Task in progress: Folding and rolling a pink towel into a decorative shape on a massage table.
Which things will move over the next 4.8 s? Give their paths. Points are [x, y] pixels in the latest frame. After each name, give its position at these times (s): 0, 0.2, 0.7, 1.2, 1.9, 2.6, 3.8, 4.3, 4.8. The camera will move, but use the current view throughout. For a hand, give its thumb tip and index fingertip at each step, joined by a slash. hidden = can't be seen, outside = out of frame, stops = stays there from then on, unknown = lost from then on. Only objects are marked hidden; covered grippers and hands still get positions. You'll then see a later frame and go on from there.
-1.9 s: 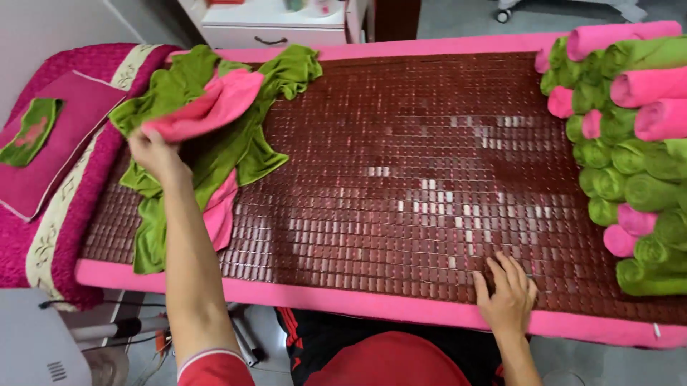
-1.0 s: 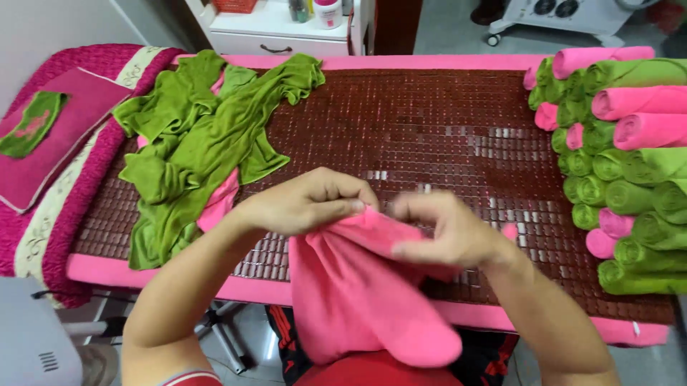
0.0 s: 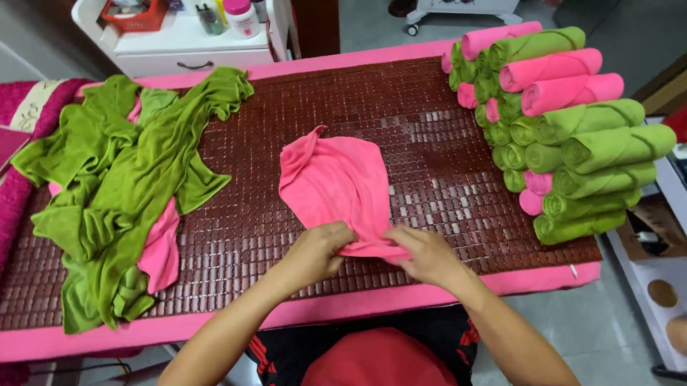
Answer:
pink towel: [341, 193] [347, 198] [372, 324] outside [356, 133] [366, 161] stops
left hand: [335, 256]/[353, 241] [300, 249]/[311, 239] [272, 299]/[288, 290] [239, 18]/[250, 8] [304, 215]/[310, 210] [306, 285]/[309, 283] [354, 185]/[332, 160] [357, 187]/[333, 159] [352, 162]/[331, 140]
right hand: [401, 258]/[387, 241] [447, 228]/[436, 224] [515, 286]/[523, 289] outside [426, 201]/[416, 202] [449, 271]/[439, 273] [377, 182]/[386, 163] [370, 155]/[378, 137] [351, 163]/[356, 145]

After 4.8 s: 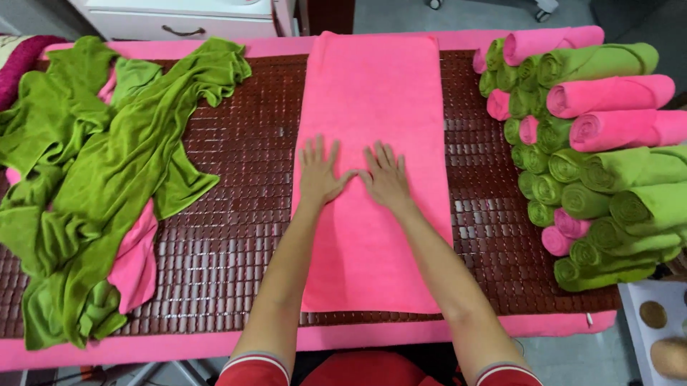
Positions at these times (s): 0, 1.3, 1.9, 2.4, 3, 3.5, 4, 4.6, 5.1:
pink towel: [372, 163] [372, 163] [372, 163] [373, 196] [377, 202] [366, 184] [367, 154] stops
left hand: [359, 172]/[337, 142] [345, 264]/[345, 231] [301, 297]/[292, 292] [291, 299]/[279, 299] [303, 329]/[292, 320] [279, 329]/[281, 324] [278, 323]/[278, 325] [271, 323]/[276, 325] [275, 323]/[271, 322]
right hand: [358, 170]/[365, 149] [347, 259]/[356, 232] [457, 302]/[466, 304] [451, 306]/[460, 302] [450, 345]/[443, 329] [456, 293]/[451, 293] [307, 169]/[305, 165] stops

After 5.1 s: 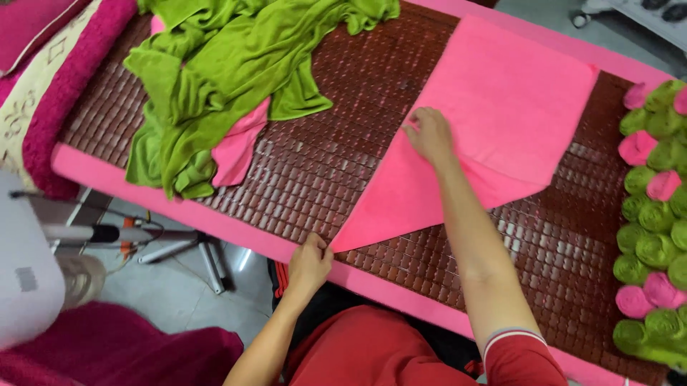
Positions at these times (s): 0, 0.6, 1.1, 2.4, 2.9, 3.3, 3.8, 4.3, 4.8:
pink towel: [478, 134] [474, 148] [469, 144] [464, 147] stops
left hand: [330, 251]/[324, 249] [431, 181]/[425, 149] [438, 176]/[428, 140] [448, 183]/[438, 142] [409, 200]/[413, 174] [354, 284]/[338, 241] [348, 279]/[338, 240] [320, 259]/[328, 249] [319, 254]/[329, 250]
right hand: [406, 128]/[411, 121] [426, 205]/[445, 187] [517, 182]/[523, 171] [497, 187]/[530, 187] [420, 173]/[433, 150] [414, 177]/[433, 150] [428, 211]/[440, 182] [532, 200]/[531, 197] [530, 193]/[528, 196]

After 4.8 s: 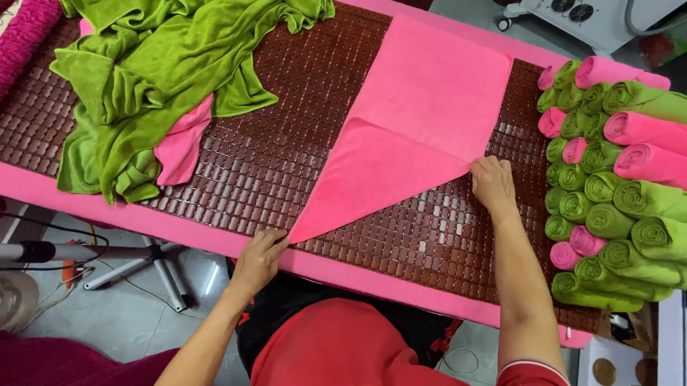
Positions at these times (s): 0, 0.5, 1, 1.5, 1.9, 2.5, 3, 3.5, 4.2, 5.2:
pink towel: [408, 131] [408, 129] [403, 165] [390, 205] [390, 205] [390, 205] [390, 205] [389, 203] [392, 208] [381, 182]
left hand: [279, 245]/[290, 240] [279, 240]/[291, 238] [218, 208]/[230, 207] [286, 196]/[292, 185] [371, 206]/[354, 160] [372, 212]/[350, 156] [371, 213]/[361, 162] [402, 297]/[390, 292] [393, 291]/[395, 291] [370, 214]/[372, 215]
right hand: [471, 169]/[470, 171] [474, 167]/[472, 170] [446, 242]/[447, 238] [405, 201]/[404, 200] [406, 148]/[421, 127] [429, 163]/[446, 146] [506, 193]/[521, 183] [520, 235]/[530, 232] [537, 231]/[538, 225] [529, 172]/[521, 167]

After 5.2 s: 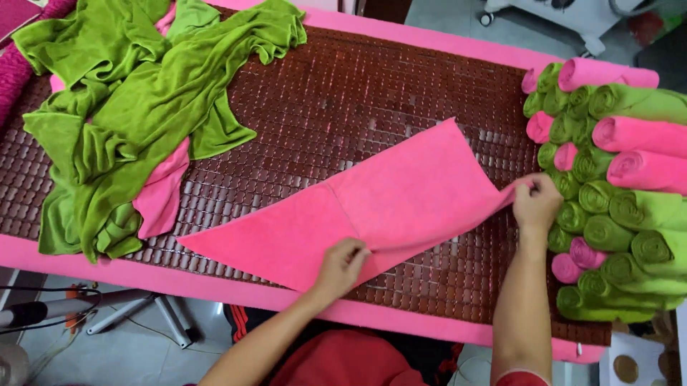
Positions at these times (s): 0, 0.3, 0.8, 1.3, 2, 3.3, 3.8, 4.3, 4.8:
pink towel: [376, 212] [349, 203] [348, 209] [348, 206] [361, 221] [350, 218] [356, 215] [398, 235] [401, 233]
left hand: [367, 250]/[369, 251] [329, 189]/[328, 189] [339, 191]/[326, 177] [310, 264]/[301, 237] [343, 222]/[344, 206] [319, 300]/[309, 281] [377, 218]/[345, 194] [406, 235]/[403, 196] [303, 239]/[314, 225]
right hand: [528, 187]/[519, 183] [465, 117]/[462, 114] [468, 141]/[476, 134] [485, 168]/[489, 160] [403, 201]/[403, 198] [475, 183]/[495, 174] [488, 182]/[496, 180] [532, 302]/[541, 299] [510, 314]/[529, 299]

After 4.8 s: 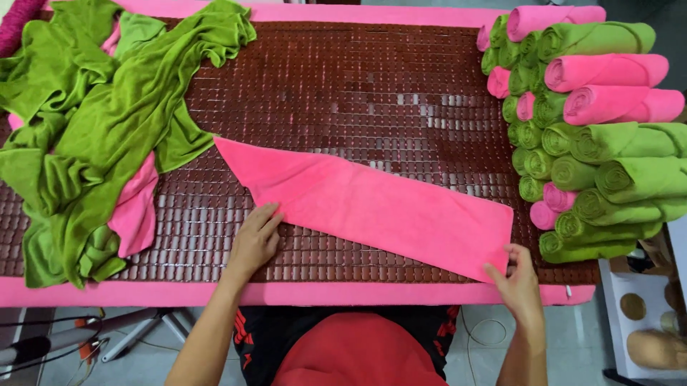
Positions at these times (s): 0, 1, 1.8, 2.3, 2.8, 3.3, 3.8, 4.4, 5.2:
pink towel: [370, 207] [358, 263] [357, 223] [351, 224] stops
left hand: [276, 229]/[283, 214] [241, 286]/[252, 284] [239, 227]/[225, 221] [213, 239]/[203, 229] [352, 244]/[349, 202] [364, 248]/[357, 200] [365, 250]/[356, 200] [288, 236]/[260, 210] [264, 246]/[259, 235]
right hand: [487, 267]/[505, 250] [528, 289]/[532, 278] [483, 211]/[496, 193] [492, 204]/[489, 196] [500, 209]/[499, 199] [356, 227]/[365, 199] [434, 202]/[457, 181] [453, 201]/[481, 184] [480, 231]/[509, 224]

